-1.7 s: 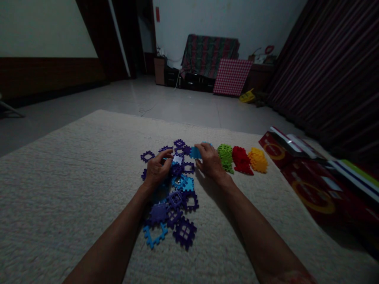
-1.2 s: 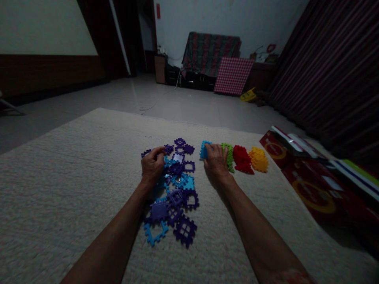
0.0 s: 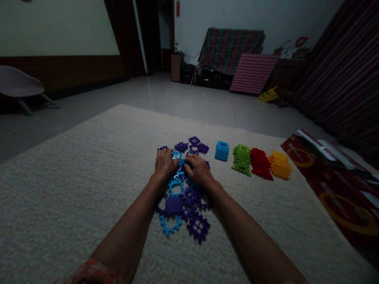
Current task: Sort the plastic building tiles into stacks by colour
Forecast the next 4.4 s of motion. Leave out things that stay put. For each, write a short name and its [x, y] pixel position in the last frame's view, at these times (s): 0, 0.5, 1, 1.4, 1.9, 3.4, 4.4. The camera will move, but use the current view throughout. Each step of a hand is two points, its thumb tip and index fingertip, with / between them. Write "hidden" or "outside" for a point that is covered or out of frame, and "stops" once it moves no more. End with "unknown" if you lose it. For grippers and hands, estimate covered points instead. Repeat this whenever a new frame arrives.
light blue cut-out tile: [177, 157] [176, 156] [185, 155] [192, 150] [188, 153] [221, 153] hidden
left hand: [175, 157]/[174, 151] [177, 159]/[172, 153] [182, 152]/[182, 151] [187, 147]/[186, 146] [187, 154]/[187, 145] [187, 150]/[185, 144] [194, 172]/[197, 168]
right hand: [185, 165]/[183, 162] [187, 165]/[184, 164] [191, 159]/[189, 152] [198, 153]/[196, 152] [193, 160]/[191, 154] [222, 161]/[222, 146] unknown

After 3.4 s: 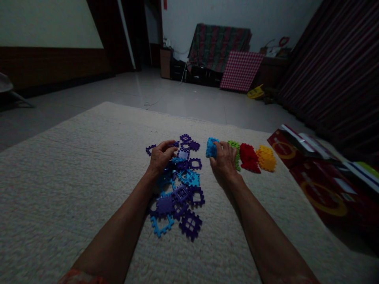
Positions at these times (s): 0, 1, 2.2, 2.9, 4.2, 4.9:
solid light blue square tile: [193, 179] hidden [194, 180] [215, 175] [212, 152] hidden
left hand: [177, 149]/[175, 142] [185, 170]/[188, 166] [183, 177]/[193, 166] [183, 176]/[193, 167] [174, 154]/[179, 151] [178, 165]/[183, 160]

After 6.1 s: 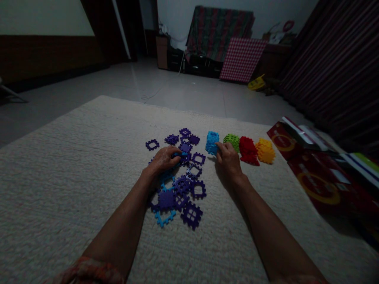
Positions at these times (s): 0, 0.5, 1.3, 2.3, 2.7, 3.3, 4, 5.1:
light blue toothed tile: hidden hidden hidden [171, 170] [177, 164] [187, 151] stops
left hand: [178, 158]/[183, 154] [178, 158]/[183, 154] [178, 158]/[183, 155] [172, 155]/[176, 150] [173, 153]/[178, 151] [182, 157]/[184, 159] [175, 148]/[176, 149] [169, 145]/[171, 150]
right hand: [218, 151]/[213, 144] [216, 150]/[212, 144] [215, 150]/[213, 143] [181, 167]/[177, 164] [184, 163]/[180, 162] [191, 158]/[188, 155] [194, 157]/[194, 150] [172, 179]/[170, 178]

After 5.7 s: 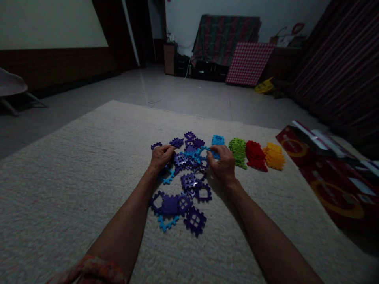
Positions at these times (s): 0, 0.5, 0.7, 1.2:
light blue open frame tile: [204, 155] [218, 153] stops
right hand: [209, 152]/[207, 151] [223, 152]/[222, 151] [223, 152]/[222, 151] [217, 155]/[214, 152]

